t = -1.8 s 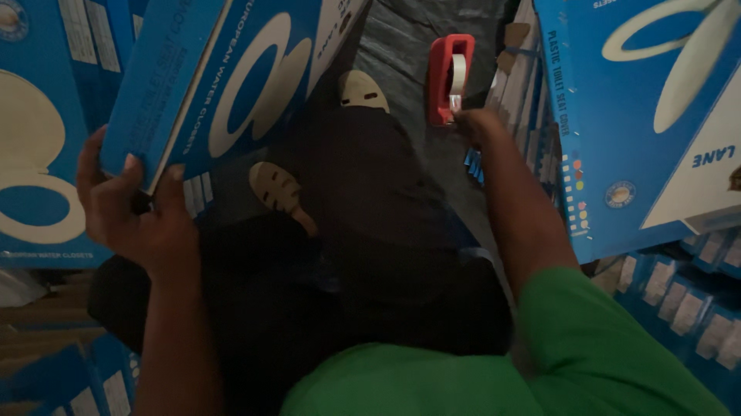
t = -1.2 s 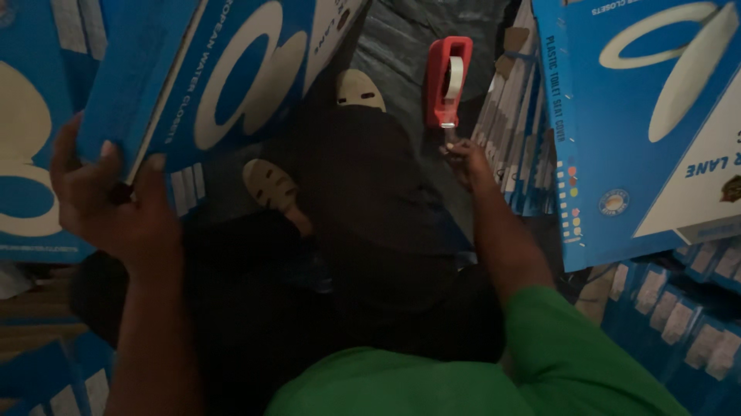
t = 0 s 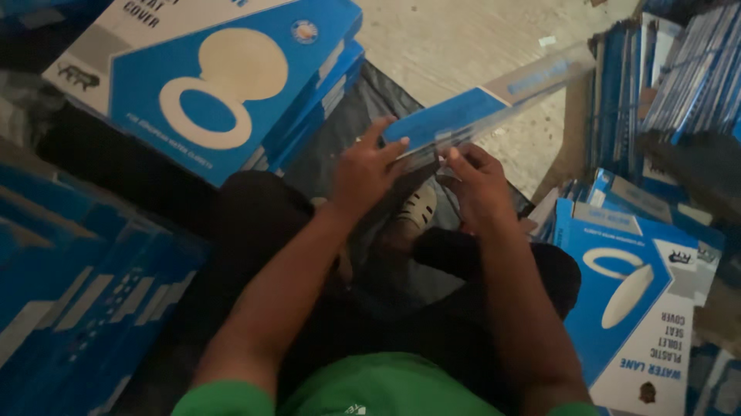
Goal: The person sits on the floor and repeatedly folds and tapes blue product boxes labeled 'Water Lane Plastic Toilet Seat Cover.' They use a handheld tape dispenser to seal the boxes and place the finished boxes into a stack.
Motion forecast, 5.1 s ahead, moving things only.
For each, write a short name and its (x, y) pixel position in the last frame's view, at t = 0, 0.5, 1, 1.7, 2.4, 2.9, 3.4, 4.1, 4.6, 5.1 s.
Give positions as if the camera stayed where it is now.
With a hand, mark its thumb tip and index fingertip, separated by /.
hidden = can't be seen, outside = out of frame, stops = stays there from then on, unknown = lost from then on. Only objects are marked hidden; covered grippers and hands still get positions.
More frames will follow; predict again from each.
blue toilet seat cover box: (486, 106) (482, 104) (483, 107) (486, 108) (485, 105) (468, 106) (456, 82) (208, 50) (246, 46) (246, 46)
blue toilet seat cover box: (631, 306) (631, 306) (631, 306) (631, 306) (631, 306) (631, 306) (631, 306) (631, 306) (633, 344) (626, 327)
left hand: (405, 161)/(405, 141) (404, 159)/(405, 139) (405, 160)/(405, 140) (407, 165)/(408, 144) (404, 162)/(405, 142) (411, 141)/(401, 119) (426, 84)/(401, 54) (152, 128)/(161, 142) (254, 121)/(250, 132) (257, 124)/(242, 129)
right hand: (453, 152)/(447, 151) (439, 144)/(432, 148) (430, 137)/(425, 144) (426, 157)/(436, 155) (420, 137)/(439, 106) (528, 183)/(528, 184) (445, 237)/(449, 232) (432, 256)/(437, 250) (583, 313)/(620, 334) (553, 393)/(545, 396)

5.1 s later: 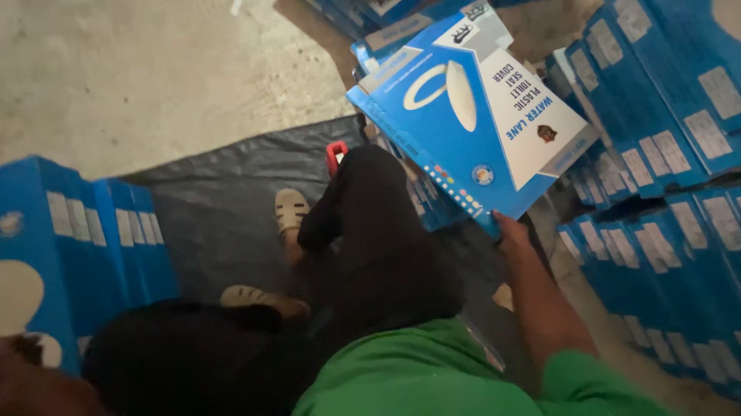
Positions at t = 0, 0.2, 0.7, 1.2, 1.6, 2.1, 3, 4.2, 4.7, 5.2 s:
blue toilet seat cover box: (477, 121) (487, 99) (492, 112) (481, 107) (485, 90) (550, 32) (226, 142) (212, 155) (183, 176) (191, 170)
left hand: (58, 339)/(54, 354) (139, 252)/(130, 261) (254, 272)/(241, 263) (260, 267)/(246, 257) (257, 266)/(241, 256) (257, 267)/(237, 258) (98, 209)/(88, 210) (112, 191)/(79, 210) (115, 190)/(36, 219) (197, 170)/(163, 153)
right hand: (492, 210)/(498, 216) (517, 182)/(512, 175) (509, 212)/(523, 207) (480, 203)/(489, 183) (511, 191)/(516, 179) (654, 115)/(652, 100) (313, 91)/(317, 62) (261, 84)/(272, 34) (228, 111)/(223, 105) (226, 111)/(219, 108)

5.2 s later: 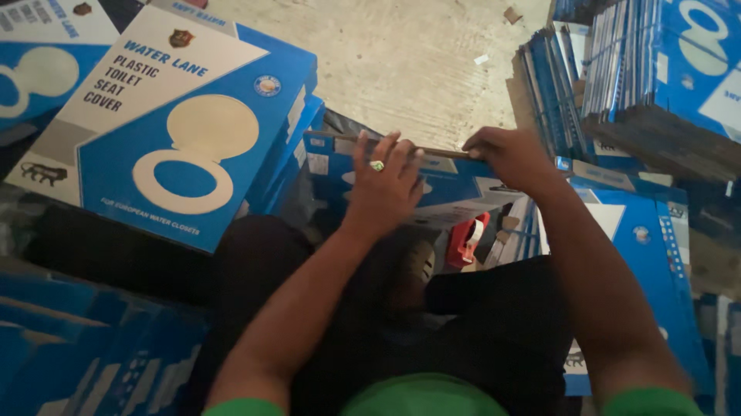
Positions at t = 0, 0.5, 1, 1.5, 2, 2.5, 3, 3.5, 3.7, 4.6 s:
blue toilet seat cover box: (434, 185) (425, 181) (423, 187) (425, 193) (430, 202) (443, 203) (450, 197) (436, 194) (428, 194) (420, 192)
left hand: (425, 182)/(420, 153) (418, 178)/(408, 152) (349, 147)/(284, 125) (366, 181)/(317, 125) (381, 195)/(331, 124) (369, 185)/(354, 142) (366, 174)/(352, 138) (346, 181)/(339, 148) (335, 190)/(332, 172) (332, 184)/(328, 166)
right hand: (474, 153)/(469, 146) (455, 162)/(445, 152) (441, 190)/(447, 160) (429, 171)/(435, 163) (413, 180)/(413, 174) (388, 191)/(384, 174) (544, 207)/(568, 184) (517, 221)/(521, 201) (512, 219)/(530, 190) (501, 202)/(528, 180)

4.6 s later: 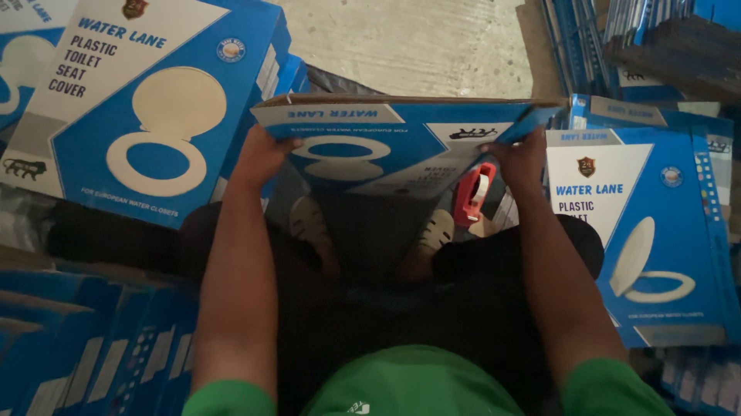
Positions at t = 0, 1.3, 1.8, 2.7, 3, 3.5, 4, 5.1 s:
left hand: (300, 143)/(295, 124) (285, 113)/(282, 90) (288, 100)/(284, 93) (295, 112)/(284, 100) (295, 122)/(289, 121) (297, 122)/(288, 115) (305, 120)/(273, 100) (307, 119)/(284, 97)
right hand: (485, 148)/(512, 121) (531, 131)/(542, 112) (527, 122)/(534, 108) (522, 135)/(514, 133) (523, 137)/(515, 128) (517, 139)/(526, 122) (502, 133)/(519, 117) (471, 138)/(514, 113)

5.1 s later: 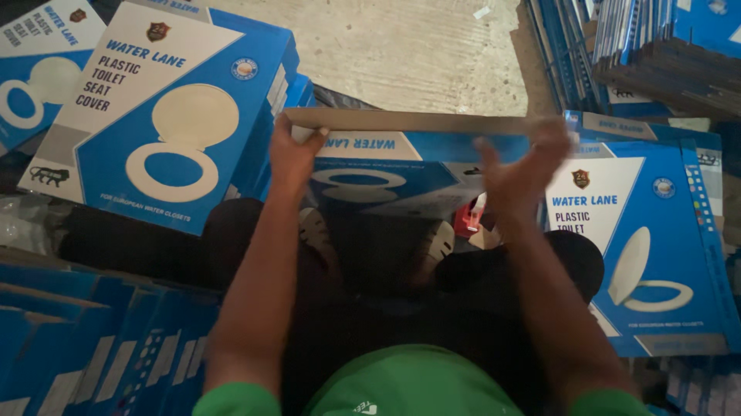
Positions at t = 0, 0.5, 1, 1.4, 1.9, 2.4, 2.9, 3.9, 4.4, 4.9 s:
blue toilet seat cover box: (408, 162) (411, 164) (420, 164) (419, 168) (414, 167) (420, 173) (419, 183) (414, 173) (412, 170) (409, 167)
left hand: (324, 131)/(303, 112) (374, 172)/(371, 146) (353, 164)/(346, 132) (341, 170)/(334, 132) (342, 166)/(322, 132) (377, 144)/(381, 135) (375, 187)/(386, 139) (373, 167)/(392, 129) (410, 182)/(412, 129) (417, 172)/(429, 128)
right hand: (477, 148)/(516, 124) (426, 166)/(422, 146) (497, 170)/(497, 148) (488, 176)/(505, 112) (483, 175)/(496, 120) (467, 161)/(490, 140) (467, 166)/(479, 152) (448, 163)/(454, 129) (445, 180)/(466, 144) (442, 172)/(462, 131)

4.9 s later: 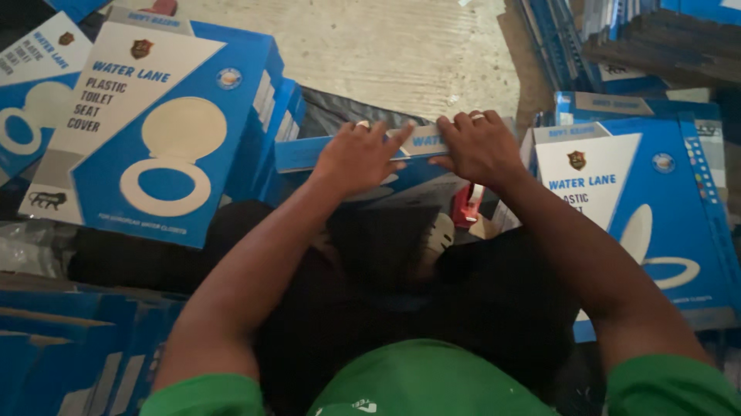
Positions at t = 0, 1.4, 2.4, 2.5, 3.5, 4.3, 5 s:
blue toilet seat cover box: (396, 162) (382, 162) (388, 153) (392, 153) (401, 150) stops
left hand: (404, 166)/(410, 121) (445, 161)/(454, 131) (435, 145)/(452, 113) (436, 143)/(448, 111) (431, 149)/(437, 123) stops
right hand: (430, 164)/(445, 120) (469, 158)/(465, 103) (469, 140)/(465, 100) (472, 137)/(464, 98) (498, 250)/(497, 251) (483, 234)/(484, 235) (478, 231)/(475, 231)

